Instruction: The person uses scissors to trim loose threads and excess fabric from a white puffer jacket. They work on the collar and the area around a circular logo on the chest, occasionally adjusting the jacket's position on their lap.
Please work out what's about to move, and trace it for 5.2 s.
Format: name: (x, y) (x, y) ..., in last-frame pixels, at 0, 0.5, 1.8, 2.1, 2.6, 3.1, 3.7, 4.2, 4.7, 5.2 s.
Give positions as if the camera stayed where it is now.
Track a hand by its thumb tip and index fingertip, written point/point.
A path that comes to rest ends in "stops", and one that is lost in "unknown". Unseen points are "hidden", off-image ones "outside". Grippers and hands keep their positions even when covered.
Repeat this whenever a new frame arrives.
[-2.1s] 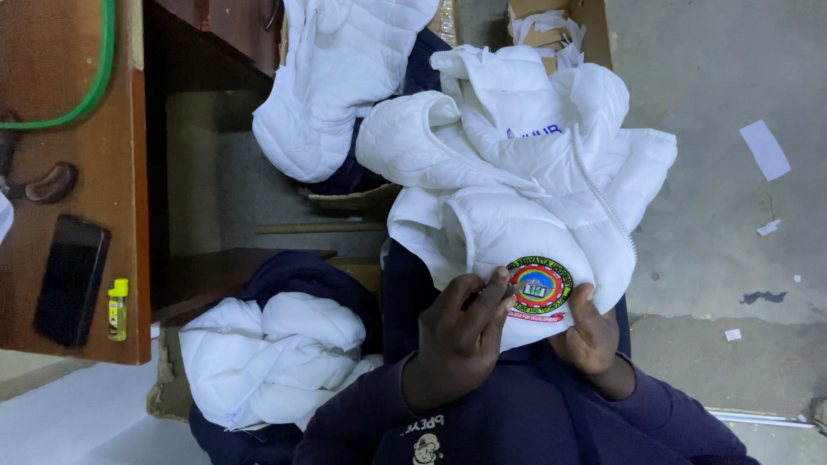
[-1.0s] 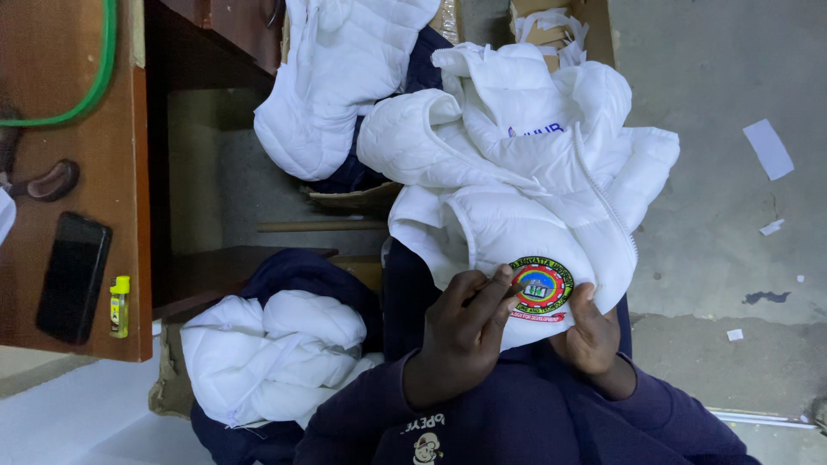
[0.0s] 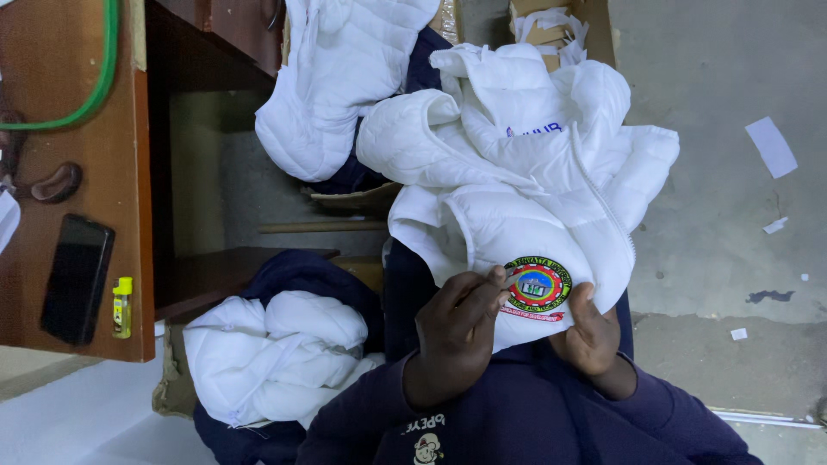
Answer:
small red-handled thread snips: (501, 287) (501, 285) (488, 293) (489, 293) (483, 293) (491, 285) (493, 284) (494, 284) (494, 314) (495, 314)
left hand: (498, 293)/(501, 269) (502, 289)/(501, 268) (501, 299)/(500, 271) (498, 298)/(498, 275) (495, 299)/(495, 283) (492, 293)/(498, 282) (496, 293)/(497, 280) (492, 293)/(496, 277) (504, 327)/(499, 295) (505, 323)/(495, 296)
right hand: (588, 285)/(568, 241) (587, 281)/(560, 252) (555, 300)/(534, 262) (557, 301)/(535, 260) (560, 297)/(538, 261) (559, 298)/(538, 264) (566, 300)/(546, 267) (567, 300)/(547, 268) (554, 287)/(541, 246) (553, 314)/(566, 279)

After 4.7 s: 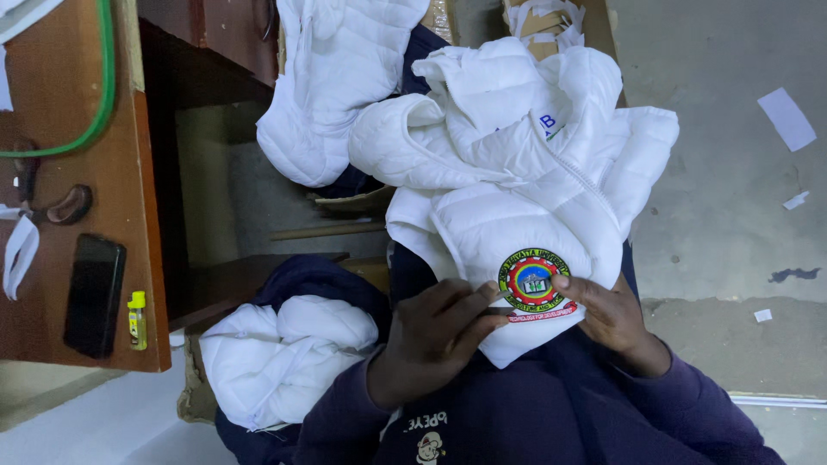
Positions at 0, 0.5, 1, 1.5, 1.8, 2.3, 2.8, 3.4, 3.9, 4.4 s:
small red-handled thread snips: (491, 309) (494, 308) (494, 308) (495, 307) (497, 306) (496, 304) (500, 297) (498, 296) (499, 296) (480, 287)
left hand: (502, 321)/(495, 289) (505, 317)/(492, 290) (504, 318)/(491, 290) (506, 317)/(494, 288) (506, 317)/(496, 287) (501, 314)/(498, 285) (498, 310)/(501, 289) (504, 309)/(495, 286) (510, 314)/(502, 283) (504, 301)/(511, 280)
right hand: (555, 279)/(541, 238) (557, 306)/(568, 269) (553, 303)/(569, 269) (553, 304)/(573, 267) (565, 291)/(568, 258) (553, 305)/(573, 267) (552, 305)/(573, 266) (552, 305)/(571, 267) (544, 287)/(536, 235) (546, 291)/(531, 243)

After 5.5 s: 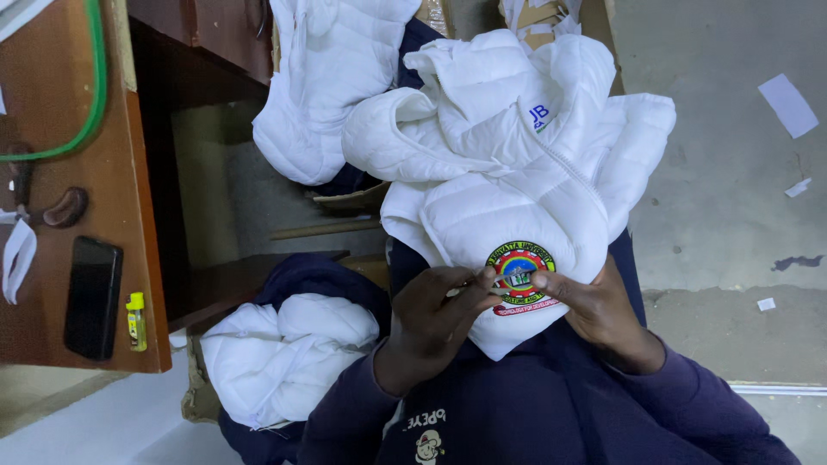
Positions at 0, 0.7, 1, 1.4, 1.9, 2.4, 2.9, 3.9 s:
small red-handled thread snips: (481, 288) (499, 280) (499, 280) (464, 276) (482, 269) (487, 278) stops
left hand: (484, 288)/(492, 251) (499, 292)/(496, 271) (496, 294)/(498, 273) (472, 308)/(465, 244) (476, 279)/(500, 253) (495, 290)/(504, 260) (493, 291)/(504, 264) (489, 280)/(498, 276)
right hand: (532, 274)/(528, 226) (537, 276)/(530, 216) (537, 274)/(528, 216) (567, 250)/(539, 224) (567, 244)/(533, 237) (549, 255)/(524, 237) (552, 256)/(526, 237) (537, 262)/(515, 254)

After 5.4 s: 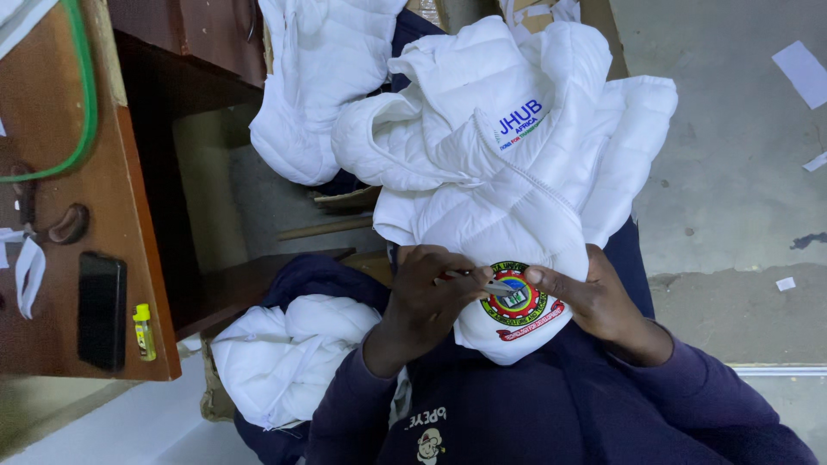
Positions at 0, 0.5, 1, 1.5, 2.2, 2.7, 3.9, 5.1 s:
left hand: (479, 287)/(486, 279) (460, 266)/(492, 261) (486, 287)/(494, 275) (488, 286)/(493, 265) (493, 289)/(496, 280) (489, 285)/(492, 276) (491, 283)/(499, 266) (498, 291)/(507, 262)
right hand: (527, 274)/(506, 273) (526, 274)/(506, 277) (526, 273)/(507, 280) (539, 265)/(516, 272) (534, 270)/(515, 283) (533, 267)/(508, 288) (546, 257)/(518, 276) (548, 250)/(511, 289)

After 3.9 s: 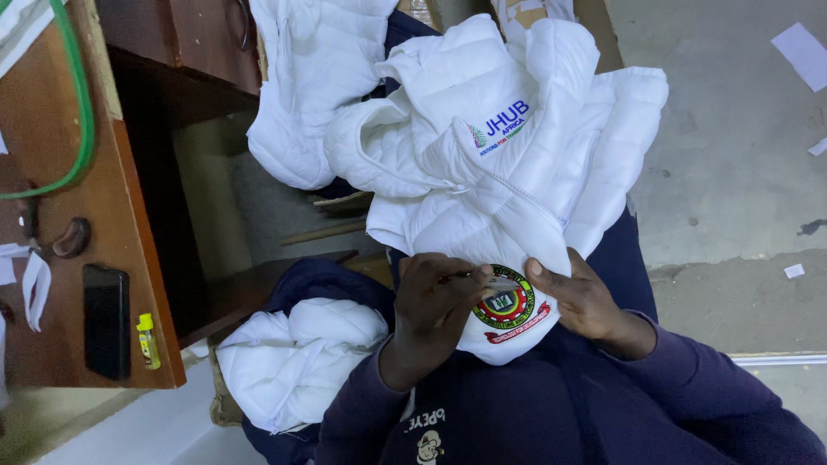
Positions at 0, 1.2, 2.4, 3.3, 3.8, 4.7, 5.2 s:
small red-handled thread snips: (481, 279) (480, 278) (483, 274) (484, 276) (460, 278) (478, 310) (481, 307)
left hand: (483, 282)/(490, 266) (491, 290)/(499, 262) (492, 287)/(500, 262) (484, 277)/(492, 247) (472, 287)/(460, 255) (492, 320)/(476, 297) (491, 318)/(477, 294)
right hand: (539, 254)/(512, 275) (539, 248)/(503, 288) (536, 248)/(502, 283) (538, 259)/(508, 295) (533, 256)/(491, 264) (533, 282)/(524, 220) (537, 283)/(531, 223)

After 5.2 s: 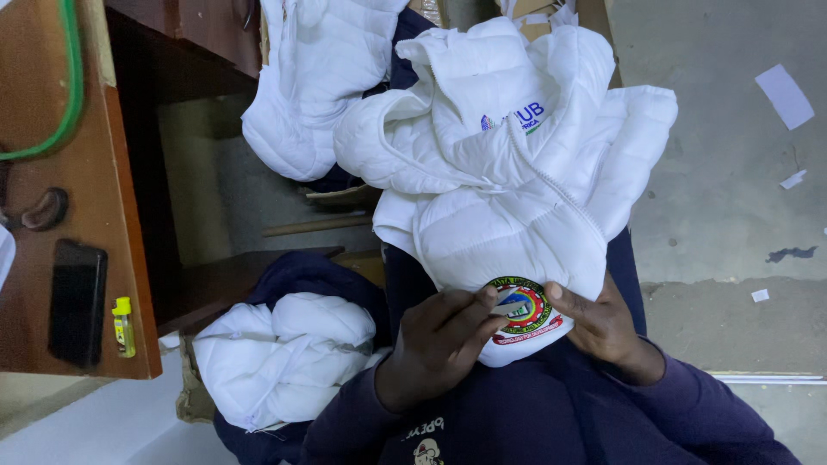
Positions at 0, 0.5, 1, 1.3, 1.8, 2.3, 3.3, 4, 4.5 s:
white puffer jacket with round logo: (507, 178) (505, 178) (501, 179) (501, 178) (501, 179) (500, 181) (503, 180) (493, 177) (490, 177)
small red-handled thread snips: (494, 309) (492, 307) (492, 297) (491, 298) (491, 295) (488, 296) (490, 299) (475, 297) (480, 294)
left hand: (501, 321)/(493, 295) (493, 323)/(494, 295) (492, 308)/(500, 291) (489, 311)/(496, 296) (492, 310)/(497, 288) (491, 307)/(492, 281) (491, 313)/(492, 285) (479, 305)/(485, 288) (474, 299)/(479, 294)
right hand: (547, 288)/(542, 229) (543, 287)/(539, 228) (541, 277)/(517, 251) (539, 283)/(513, 257) (532, 288)/(509, 269) (531, 284)/(508, 262) (538, 295)/(525, 250) (527, 292)/(506, 270) (518, 291)/(501, 281)

